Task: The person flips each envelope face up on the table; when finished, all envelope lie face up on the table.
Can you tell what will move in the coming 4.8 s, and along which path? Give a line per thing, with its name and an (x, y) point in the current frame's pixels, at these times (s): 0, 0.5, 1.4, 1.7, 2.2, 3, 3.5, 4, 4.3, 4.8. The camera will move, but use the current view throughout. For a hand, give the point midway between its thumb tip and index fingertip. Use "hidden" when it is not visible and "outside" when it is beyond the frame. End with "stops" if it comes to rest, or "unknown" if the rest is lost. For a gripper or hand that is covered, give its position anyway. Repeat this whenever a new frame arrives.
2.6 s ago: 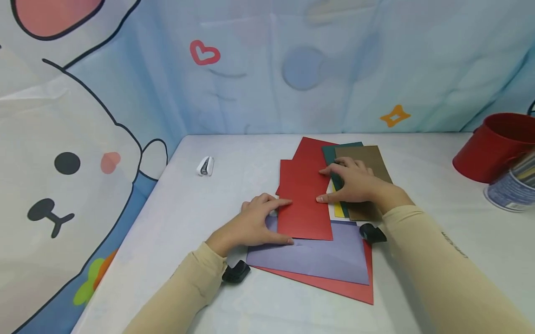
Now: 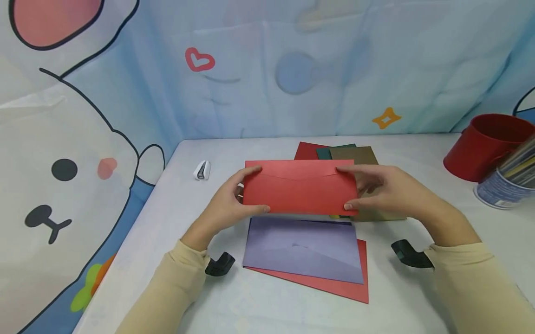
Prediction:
red envelope: (300, 187) (310, 217) (305, 256) stops
red envelope: (309, 154) (309, 154) (309, 154) (309, 154) (306, 178) (295, 182) stops
left hand: (280, 186) (285, 207) (289, 217) (296, 209) (296, 202) (291, 201) stops
right hand: (354, 185) (362, 208) (347, 203) (342, 210) (344, 207) (344, 205) (333, 189) (327, 171) stops

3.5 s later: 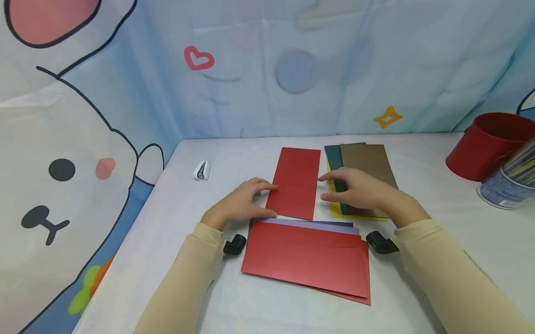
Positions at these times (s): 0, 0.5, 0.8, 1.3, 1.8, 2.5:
red envelope: (295, 182) (295, 182) (295, 182) (294, 183) (280, 161) (284, 161)
left hand: (292, 200) (290, 200) (290, 200) (291, 201) (271, 159) (264, 159)
right hand: (334, 189) (328, 170) (326, 167) (326, 170) (323, 159) (325, 159)

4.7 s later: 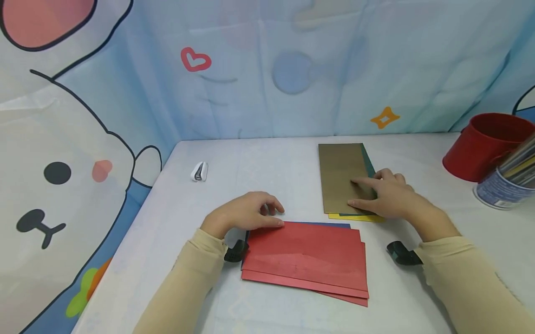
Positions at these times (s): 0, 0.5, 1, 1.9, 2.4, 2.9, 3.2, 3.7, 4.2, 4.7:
gold envelope: (345, 177) (326, 182) (324, 183) (306, 182) (304, 184) (304, 184) (303, 183) (304, 183) (282, 156) (294, 171)
left hand: (297, 218) (298, 218) (300, 212) (303, 208) (301, 207) (301, 207) (301, 207) (302, 199) (271, 158) (278, 167)
right hand: (365, 191) (346, 196) (353, 193) (334, 200) (338, 194) (334, 165) (332, 163) (332, 165) (332, 149) (331, 164)

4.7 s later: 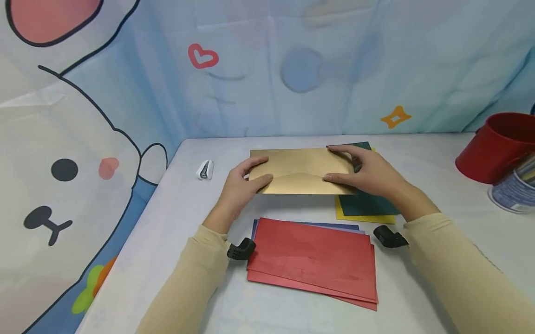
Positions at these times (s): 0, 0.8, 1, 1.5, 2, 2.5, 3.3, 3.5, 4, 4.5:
gold envelope: (302, 171) (313, 218) (313, 229) (313, 258) stops
dark green envelope: (359, 178) (359, 178) (359, 178) (359, 178) (359, 178) (347, 176) (310, 182) stops
left hand: (285, 166) (292, 204) (292, 213) (291, 223) (294, 220) (295, 220) (302, 205) (303, 206) (305, 206) (304, 202)
right hand: (340, 163) (363, 208) (367, 217) (371, 201) (386, 186) (370, 196) (336, 202) (336, 201) (339, 184) (335, 162)

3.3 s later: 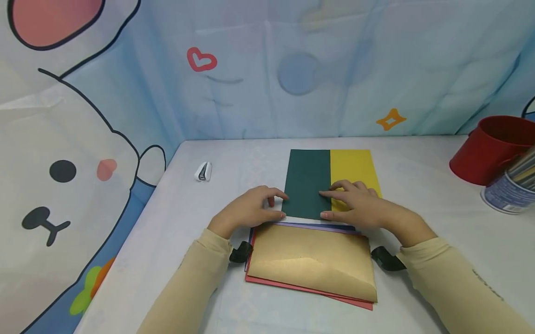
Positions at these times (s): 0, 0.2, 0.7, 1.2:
right hand: (333, 203) (333, 202) (336, 185) (332, 164)

